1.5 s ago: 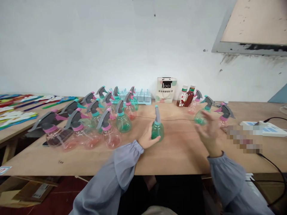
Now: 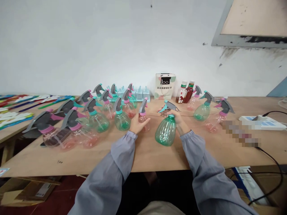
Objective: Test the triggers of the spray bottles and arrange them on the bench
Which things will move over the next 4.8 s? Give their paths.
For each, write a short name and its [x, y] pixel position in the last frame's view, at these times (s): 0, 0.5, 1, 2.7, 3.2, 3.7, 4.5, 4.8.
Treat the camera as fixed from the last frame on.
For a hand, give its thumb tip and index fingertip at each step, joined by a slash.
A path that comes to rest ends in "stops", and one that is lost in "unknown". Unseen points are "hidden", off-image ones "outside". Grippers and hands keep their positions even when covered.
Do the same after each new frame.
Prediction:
green spray bottle with teal collar: [167, 127] [164, 127] [165, 128] [179, 113] [182, 104] [184, 101] stops
pink spray bottle with pink collar: [144, 119] [144, 120] [144, 120] [145, 120] [144, 120] [145, 121] [163, 122] [163, 125]
left hand: [149, 118]/[144, 114] [149, 120]/[144, 113] [149, 120]/[145, 113] [149, 120]/[145, 114] [149, 121]/[145, 114] [149, 121]/[145, 114] [139, 118]/[130, 110] [131, 114]/[121, 110]
right hand: [167, 113]/[163, 108] [167, 113]/[165, 109] [168, 113]/[166, 109] [173, 116]/[183, 107] [176, 107]/[190, 105] [177, 104]/[190, 102] [159, 113]/[158, 107] [164, 111]/[158, 109]

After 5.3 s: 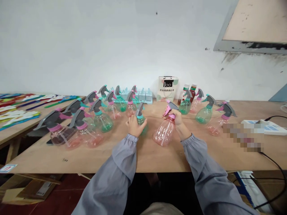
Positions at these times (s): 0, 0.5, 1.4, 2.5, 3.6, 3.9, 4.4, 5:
pink spray bottle with pink collar: [165, 128] [162, 128] [162, 129] [189, 115] [195, 113] stops
green spray bottle with teal collar: [141, 122] [141, 123] [141, 122] [141, 122] [159, 125] [160, 126] [160, 128] [161, 129]
pink spray bottle with pink collar: [131, 107] [131, 107] [131, 107] [131, 107] [131, 107] [131, 107] [133, 107] [139, 120]
left hand: [146, 120]/[140, 114] [146, 120]/[140, 114] [145, 120]/[140, 115] [145, 120]/[140, 113] [164, 134]/[156, 119] [158, 129]/[153, 121] [140, 112]/[130, 104] [145, 124]/[135, 116]
right hand: [168, 113]/[166, 112] [164, 115]/[161, 114] [165, 116]/[163, 115] [187, 115]/[194, 113] [150, 116]/[153, 109] [156, 115]/[154, 113] [162, 115]/[163, 113] [165, 116]/[165, 111]

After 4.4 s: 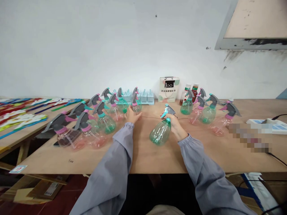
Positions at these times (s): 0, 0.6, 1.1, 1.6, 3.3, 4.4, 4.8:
green spray bottle with teal collar: [161, 129] [163, 130] [162, 130] [162, 129] [208, 124] stops
pink spray bottle with pink collar: [135, 109] [141, 121] [142, 121] [142, 121] [143, 121] [163, 128] [162, 130]
green spray bottle with pink collar: [138, 100] [138, 100] [138, 100] [138, 100] [138, 100] [137, 102] [137, 112]
left hand: [142, 113]/[132, 105] [147, 125]/[137, 117] [147, 126]/[138, 117] [147, 126]/[138, 117] [150, 127]/[140, 116] [141, 101]/[140, 95] [139, 109]/[138, 103]
right hand: [164, 115]/[164, 114] [167, 117]/[167, 112] [167, 118]/[166, 113] [166, 118]/[166, 113] [204, 117]/[216, 111] [160, 118]/[156, 114] [162, 115]/[159, 111]

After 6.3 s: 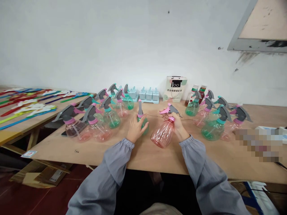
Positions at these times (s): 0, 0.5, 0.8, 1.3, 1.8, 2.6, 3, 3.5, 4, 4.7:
pink spray bottle with pink collar: [164, 130] [163, 130] [164, 130] [177, 120] [178, 113] [181, 104] stops
green spray bottle with pink collar: [143, 121] [142, 121] [142, 121] [143, 121] [142, 122] [145, 120] [160, 125] [162, 127] stops
pink spray bottle with pink collar: [98, 128] [98, 128] [98, 128] [98, 128] [98, 128] [98, 128] [98, 128] [98, 128] [111, 126] [143, 118]
left hand: [147, 123]/[146, 114] [147, 123]/[146, 114] [147, 123]/[146, 114] [147, 123]/[146, 114] [147, 123]/[146, 114] [151, 127]/[150, 115] [160, 138]/[165, 128] [137, 128]/[134, 123] [123, 124]/[117, 123] [149, 121]/[143, 111]
right hand: [168, 115]/[165, 111] [167, 116]/[166, 112] [168, 116]/[166, 115] [175, 110]/[177, 107] [173, 117]/[184, 112] [170, 111]/[181, 108] [156, 115]/[159, 105] [158, 118]/[156, 114] [158, 117]/[159, 117] [164, 116]/[163, 115]

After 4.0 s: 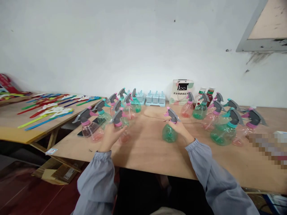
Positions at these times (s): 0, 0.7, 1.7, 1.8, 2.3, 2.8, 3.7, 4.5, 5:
green spray bottle with pink collar: [170, 130] [170, 132] [170, 133] [169, 134] [169, 132] [170, 133] hidden [193, 117] [193, 117]
pink spray bottle with pink collar: [121, 128] [150, 121] [150, 121] [150, 121] [150, 120] [150, 121] [149, 121] [152, 122] [163, 127]
left hand: [131, 127]/[126, 126] [156, 124]/[150, 114] [156, 124]/[150, 114] [156, 124]/[150, 114] [156, 124]/[150, 114] [156, 124]/[150, 114] [155, 124]/[150, 114] [154, 124]/[152, 115] [140, 117]/[132, 112]
right hand: [165, 120]/[166, 120] [170, 119]/[170, 118] [172, 121]/[169, 118] [171, 121]/[168, 117] [171, 121]/[171, 117] [172, 121]/[172, 119] unknown

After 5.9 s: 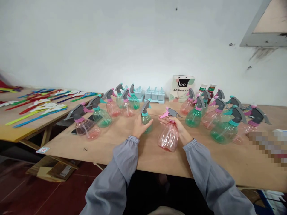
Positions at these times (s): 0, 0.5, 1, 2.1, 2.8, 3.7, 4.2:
pink spray bottle with pink collar: [169, 133] [170, 133] [169, 133] [169, 133] [198, 130] [206, 129] [206, 129]
green spray bottle with teal collar: [146, 119] [146, 119] [145, 119] [146, 119] [146, 120] [153, 122] [165, 128]
left hand: [152, 119]/[146, 112] [151, 119]/[145, 112] [150, 119]/[145, 112] [151, 119]/[145, 113] [151, 119]/[145, 112] [154, 121]/[153, 114] [138, 112]/[135, 107]
right hand: [168, 118]/[164, 116] [171, 118]/[169, 115] [171, 119]/[168, 115] [172, 119]/[169, 116] [199, 117]/[200, 117] [176, 129]/[182, 123] [163, 118]/[162, 112]

